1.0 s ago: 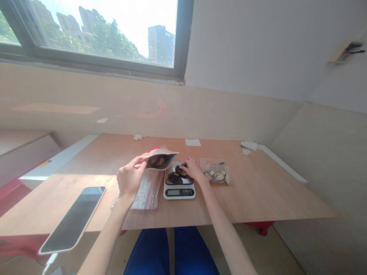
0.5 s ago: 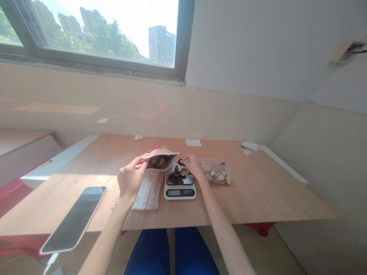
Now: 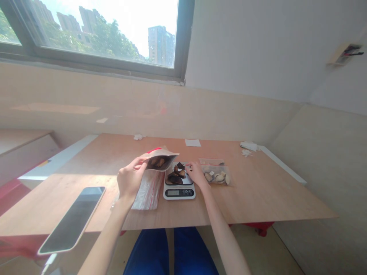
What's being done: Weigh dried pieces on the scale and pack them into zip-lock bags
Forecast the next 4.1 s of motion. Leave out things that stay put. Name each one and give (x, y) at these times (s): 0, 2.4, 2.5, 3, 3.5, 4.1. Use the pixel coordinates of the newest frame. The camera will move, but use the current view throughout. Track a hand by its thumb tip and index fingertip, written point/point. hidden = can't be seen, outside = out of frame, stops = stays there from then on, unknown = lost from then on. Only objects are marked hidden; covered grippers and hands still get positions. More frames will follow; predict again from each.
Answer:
left hand: (146, 161)/(146, 159) (152, 171)/(153, 169) (152, 170)/(152, 168) (147, 166)/(147, 164) stops

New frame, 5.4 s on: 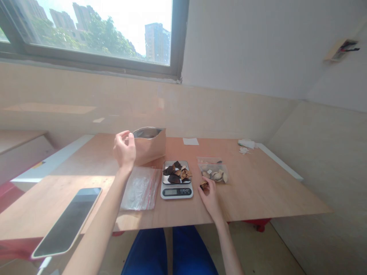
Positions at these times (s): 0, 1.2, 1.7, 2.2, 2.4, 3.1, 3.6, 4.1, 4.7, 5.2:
pale dried peel piece: (204, 186) (203, 193) (203, 194) (192, 163) (189, 164) (193, 166) hidden hidden (193, 166) (193, 166)
left hand: (131, 135)/(129, 132) (147, 179)/(148, 178) (147, 180)/(147, 178) (146, 180)/(147, 180) (145, 180)/(147, 180) (146, 180)/(147, 180) (145, 179)/(147, 180) (145, 180)/(147, 180) (144, 180)/(146, 183) (147, 183)/(146, 190)
right hand: (201, 186)/(203, 178) (206, 184)/(200, 188) (204, 185)/(205, 192) (188, 162)/(189, 166) (183, 165)/(187, 169) (191, 157)/(191, 160) (186, 161)/(186, 162) (186, 163)/(185, 163) (201, 178)/(196, 176) (199, 177)/(194, 174)

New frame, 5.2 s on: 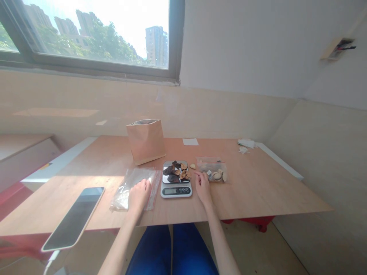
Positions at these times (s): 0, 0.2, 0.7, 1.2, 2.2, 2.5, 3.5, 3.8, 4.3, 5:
dark dried peel piece: (175, 164) (175, 164) (175, 164) (176, 164) (197, 181) (197, 181) (197, 181) (197, 181) (198, 182) (197, 177)
pale dried peel piece: (193, 166) (193, 166) (193, 166) (193, 166) (193, 166) (191, 166) (175, 163) stops
right hand: (198, 176)/(193, 173) (197, 176)/(192, 175) (198, 175)/(193, 176) (181, 161)/(179, 161) (198, 174)/(197, 177) (192, 167)/(188, 168) (177, 157)/(174, 160) (197, 167)/(192, 167) (198, 182)/(193, 178) (197, 177)/(193, 173)

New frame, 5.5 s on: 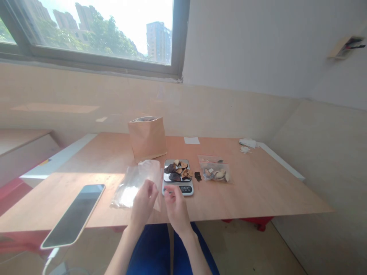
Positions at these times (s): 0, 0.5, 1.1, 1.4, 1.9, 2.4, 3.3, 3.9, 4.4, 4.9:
clear zip-lock bag: (146, 181) (159, 188) (155, 181) (160, 182) (153, 181) (153, 180) (156, 182) (157, 191) (149, 188) (153, 187)
bunch of dried peel pieces: (178, 173) (178, 173) (178, 173) (178, 173) (178, 173) (176, 175) (160, 177) (155, 180) stops
left hand: (154, 186)/(152, 193) (148, 180)/(146, 188) (151, 171)/(151, 178) (158, 173)/(158, 179) (145, 176)/(143, 182) (145, 177)/(146, 182) (151, 172)/(153, 178) (154, 176)/(157, 182) (140, 178)/(146, 176) (145, 178)/(148, 177)
right hand: (169, 191)/(165, 190) (184, 177)/(182, 180) (193, 169)/(194, 175) (186, 163)/(187, 169) (176, 178)/(174, 170) (180, 181)/(173, 178) (168, 172)/(163, 173) (159, 183)/(157, 190) (169, 174)/(165, 169) (169, 163)/(165, 163)

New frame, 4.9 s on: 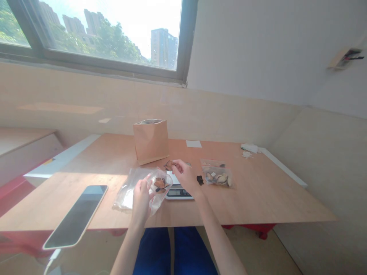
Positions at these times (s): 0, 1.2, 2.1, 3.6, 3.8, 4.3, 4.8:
clear zip-lock bag: (155, 189) (157, 189) (157, 189) (175, 193) (174, 195) (174, 195) (177, 196)
bunch of dried peel pieces: (160, 184) (160, 184) (160, 180) (177, 200) (174, 202) (173, 200) (179, 202)
left hand: (148, 180)/(151, 180) (149, 179)/(153, 176) (149, 178)/(152, 178) (159, 175)/(160, 179) (156, 174)/(157, 180) (151, 176)/(152, 180) (157, 179)/(160, 181)
right hand: (172, 166)/(168, 166) (172, 164)/(171, 160) (170, 176)/(172, 165) (196, 176)/(184, 173) (196, 176)/(184, 176) (199, 177)/(187, 179) (207, 178)/(197, 184)

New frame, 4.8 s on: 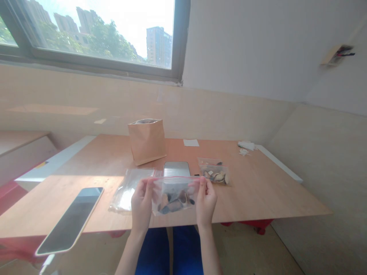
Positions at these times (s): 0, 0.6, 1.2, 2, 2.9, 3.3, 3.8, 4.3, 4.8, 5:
left hand: (153, 179)/(156, 181) (153, 183)/(156, 185) (150, 180)/(154, 184) (154, 186)/(156, 186) (161, 186)/(160, 186) (156, 183)/(156, 186) (163, 185)/(162, 185) (166, 186)/(166, 186) (167, 187)/(167, 188) (169, 187)/(170, 188)
right hand: (203, 177)/(194, 183) (206, 177)/(194, 184) (198, 178)/(190, 183) (198, 177)/(193, 181) (199, 178)/(193, 182) (193, 180)/(188, 184) (189, 182)/(187, 183) (188, 182)/(187, 184) (184, 185)/(184, 188) (185, 184)/(185, 187)

